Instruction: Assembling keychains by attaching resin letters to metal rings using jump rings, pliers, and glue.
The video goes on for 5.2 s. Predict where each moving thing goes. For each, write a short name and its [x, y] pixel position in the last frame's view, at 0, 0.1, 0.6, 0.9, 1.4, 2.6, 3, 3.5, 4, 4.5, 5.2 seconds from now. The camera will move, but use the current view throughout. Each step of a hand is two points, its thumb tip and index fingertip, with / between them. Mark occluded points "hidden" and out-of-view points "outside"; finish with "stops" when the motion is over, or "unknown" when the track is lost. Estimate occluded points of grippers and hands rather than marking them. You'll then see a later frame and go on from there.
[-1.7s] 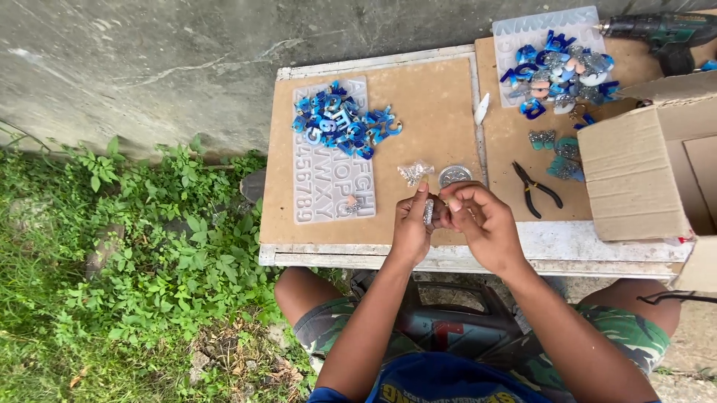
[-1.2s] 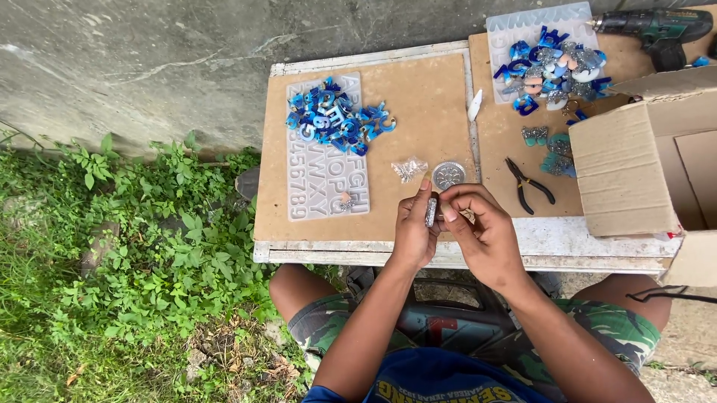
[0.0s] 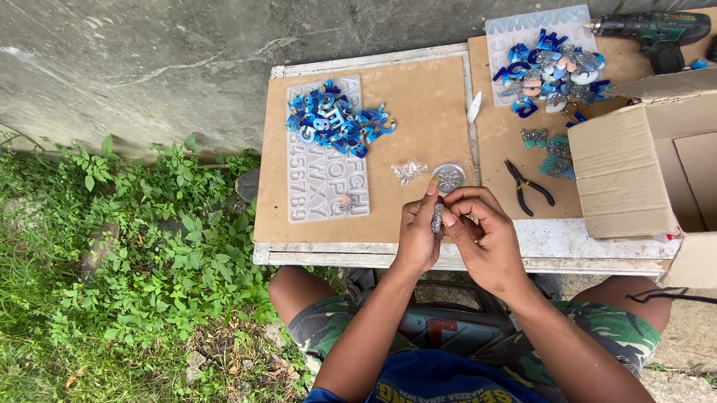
silver glitter and white resin letter: [437, 218] [437, 218] [441, 214] [443, 215] [439, 220] [428, 205] [417, 200] [420, 202] [421, 203] [425, 202] [435, 203]
black and yellow pliers: [524, 185] [524, 185] [524, 185] [524, 185] [524, 185] [525, 185] [508, 187] [456, 221] [452, 222] [454, 221] [456, 218]
left hand: [431, 189]/[446, 217] [430, 189]/[445, 217] [420, 191]/[440, 226] [426, 198]/[432, 223] [441, 220]/[426, 226] [424, 195]/[417, 224] [417, 193]/[406, 217] [419, 194]/[410, 218] [419, 193]/[410, 216] [422, 194]/[412, 218] [431, 196]/[435, 211]
right hand: [446, 212]/[448, 221] [446, 212]/[448, 221] [454, 211]/[453, 218] [452, 213]/[446, 220] [440, 221]/[437, 227] [509, 184]/[528, 201] [502, 193]/[483, 204] [449, 225]/[451, 239] [446, 227]/[449, 239] [449, 227]/[452, 238] [453, 222]/[460, 242]

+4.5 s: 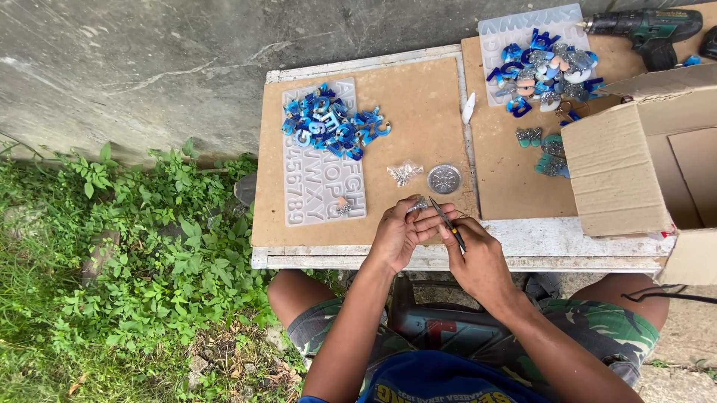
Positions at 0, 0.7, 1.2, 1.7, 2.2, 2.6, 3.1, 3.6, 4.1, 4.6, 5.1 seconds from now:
silver glitter and white resin letter: [419, 205] [429, 205] [422, 196] [430, 192] [432, 191] [436, 185] [435, 188] [437, 187] [439, 187] [436, 187] [445, 184]
black and yellow pliers: [448, 223] [451, 220] [451, 215] [457, 211] [457, 211] [461, 207] [460, 210] [461, 208] [461, 209] [466, 207] [467, 206]
left hand: [417, 197]/[407, 221] [425, 198]/[429, 214] [404, 186]/[422, 220] [424, 190]/[426, 189] [427, 188]/[426, 176] [435, 189]/[442, 170] [426, 181]/[419, 175] [440, 196]/[442, 178] [433, 179]/[436, 194] [408, 171]/[432, 190] [444, 187]/[449, 182]
right hand: [443, 229]/[447, 240] [448, 224]/[456, 243] [448, 217]/[456, 237] [453, 215]/[457, 236] [452, 214]/[457, 234] [458, 213]/[460, 237] [454, 213]/[459, 234] [458, 214]/[458, 238] [457, 211]/[460, 234] [462, 208]/[464, 233] [463, 210]/[465, 236]

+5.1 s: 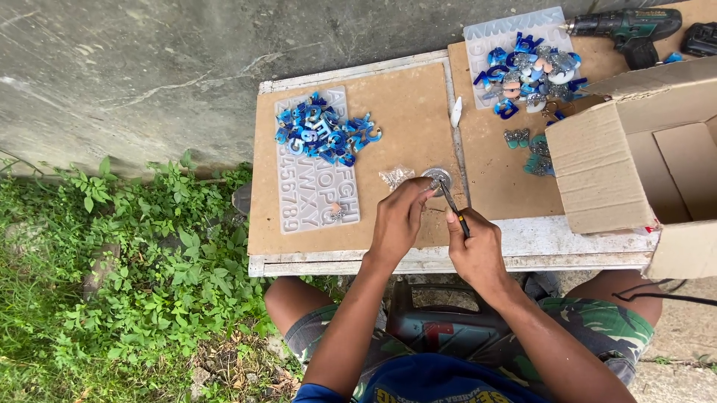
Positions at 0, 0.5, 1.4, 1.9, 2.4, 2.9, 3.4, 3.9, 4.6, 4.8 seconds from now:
left hand: [432, 191]/[436, 185] [427, 180]/[433, 200] [421, 193]/[432, 185] [414, 185]/[436, 200] [426, 192]/[433, 196] [418, 182]/[423, 206] [428, 183]/[435, 192] [410, 174]/[430, 203] [431, 184]/[434, 186] [435, 189]/[428, 181]

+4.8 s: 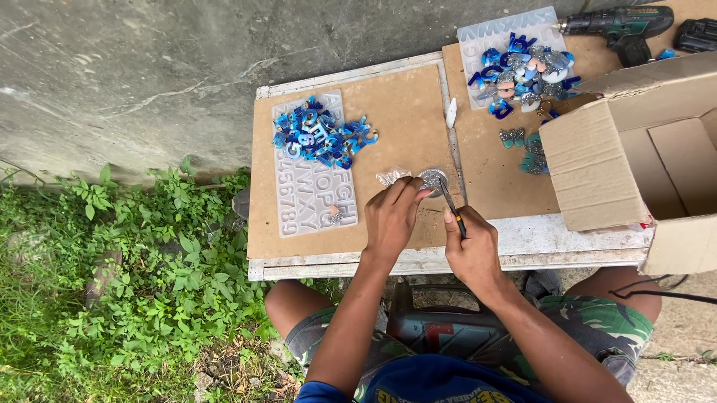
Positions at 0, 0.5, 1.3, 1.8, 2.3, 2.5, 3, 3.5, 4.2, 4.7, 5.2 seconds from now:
silver glitter and white resin letter: [429, 188] [430, 188] [427, 190] [428, 188] [428, 187] [426, 190] [425, 190] [425, 190] [409, 186] [433, 200] [436, 210]
black and yellow pliers: [454, 208] [452, 210] [455, 210] [456, 209] [457, 208] [453, 210] [451, 212] [452, 211] [482, 199] [463, 210] [466, 219]
left hand: [430, 190]/[423, 183] [418, 178]/[430, 201] [414, 172]/[420, 204] [424, 176]/[424, 201] [426, 192]/[423, 190] [425, 195]/[417, 189] [425, 197]/[415, 191] [425, 195]/[414, 189] [399, 187]/[414, 204] [420, 196]/[430, 221] [426, 197]/[428, 223]
right hand: [450, 211]/[450, 233] [448, 211]/[451, 233] [450, 212]/[452, 232] [451, 212]/[453, 232] [452, 211]/[454, 233] [450, 214]/[452, 236] [448, 217]/[452, 243] [447, 212]/[447, 241] [478, 205]/[465, 211] [460, 217]/[452, 214] [461, 231]/[473, 233]

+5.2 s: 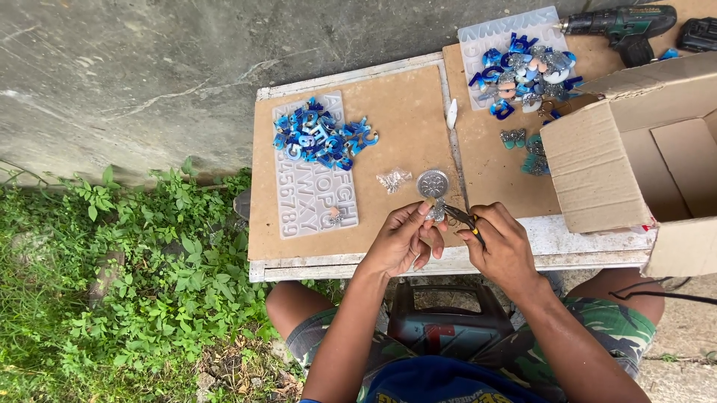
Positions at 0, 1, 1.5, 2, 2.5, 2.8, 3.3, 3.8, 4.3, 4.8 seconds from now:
silver glitter and white resin letter: [436, 212] [426, 195] [401, 190] [390, 193] [385, 193] [394, 194] [389, 192] [409, 201] [416, 204] [421, 206]
black and yellow pliers: [466, 221] [494, 195] [502, 183] stops
thin wire with looped end: [444, 215] [444, 215] [444, 215] [444, 215] [444, 215] [444, 215] [442, 216] [439, 217] [444, 191] [445, 195]
left hand: [425, 199]/[427, 225] [417, 199]/[434, 198] [401, 199]/[403, 194] [394, 198]/[392, 196] [391, 199]/[387, 201] [399, 201]/[390, 204] [392, 200]/[389, 203] [410, 207]/[407, 203] [419, 207]/[413, 202] [421, 213]/[415, 207]
right hand: [461, 233]/[473, 235] [491, 198]/[491, 215] [494, 198]/[510, 195] [466, 210]/[476, 196] [469, 210]/[480, 198] [427, 210]/[431, 192] [429, 206]/[435, 194] [444, 219]/[447, 213] [451, 193]/[450, 191] [452, 199]/[448, 198]

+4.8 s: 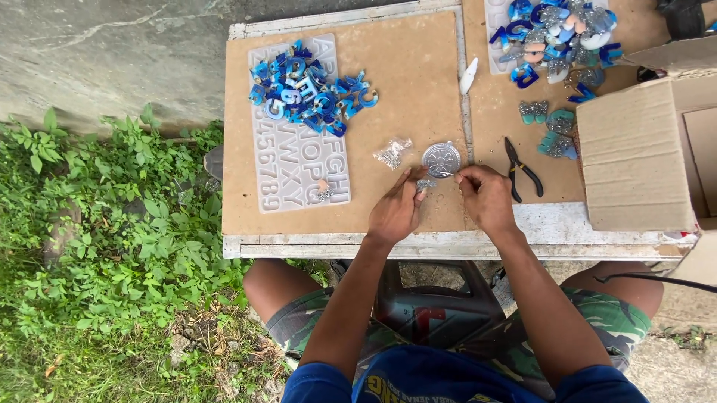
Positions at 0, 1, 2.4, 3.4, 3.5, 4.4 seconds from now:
silver glitter and white resin letter: [425, 186] [426, 187] [422, 199] [433, 215] [428, 212] [432, 208]
left hand: [424, 193]/[418, 185] [426, 194]/[419, 185] [407, 200]/[421, 212] [420, 211]/[437, 224] [417, 211]/[435, 222] [416, 217]/[427, 228]
right hand: [459, 179]/[456, 177] [466, 178]/[463, 175] [475, 204]/[468, 203] [480, 217]/[473, 213] [477, 219]/[471, 217] [480, 222]/[474, 222]

